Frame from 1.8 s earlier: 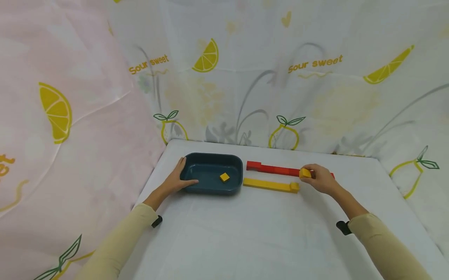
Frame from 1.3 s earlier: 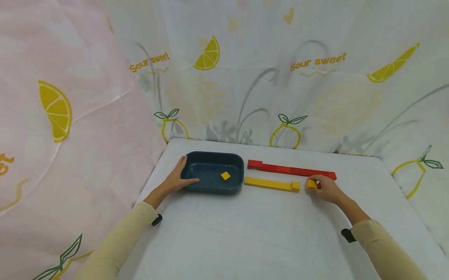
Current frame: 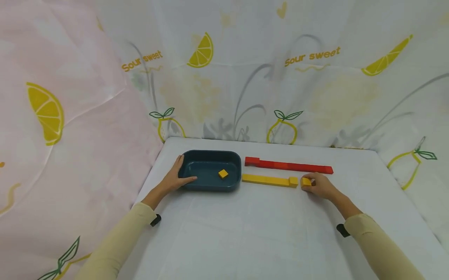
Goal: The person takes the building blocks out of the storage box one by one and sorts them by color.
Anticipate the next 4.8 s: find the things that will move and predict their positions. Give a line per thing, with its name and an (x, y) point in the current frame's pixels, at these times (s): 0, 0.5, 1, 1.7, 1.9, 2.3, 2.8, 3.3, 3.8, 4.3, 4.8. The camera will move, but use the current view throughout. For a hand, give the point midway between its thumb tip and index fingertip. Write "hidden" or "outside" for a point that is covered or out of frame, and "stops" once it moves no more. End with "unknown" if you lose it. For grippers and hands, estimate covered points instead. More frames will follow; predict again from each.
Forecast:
right hand: (299, 185) (296, 185) (295, 185) (294, 185) (294, 184) (294, 185) (294, 183) (294, 184) (305, 178) (258, 166) (217, 171)

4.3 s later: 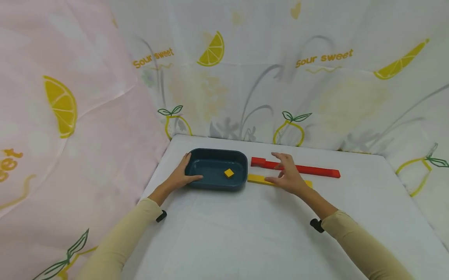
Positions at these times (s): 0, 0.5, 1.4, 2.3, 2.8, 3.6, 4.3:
yellow cube block: (229, 173) (229, 173) (226, 174) (222, 172) (223, 167) (265, 161) (320, 185)
right hand: (265, 167) (224, 170) (219, 175) (216, 173) (216, 169) (257, 165) (314, 186)

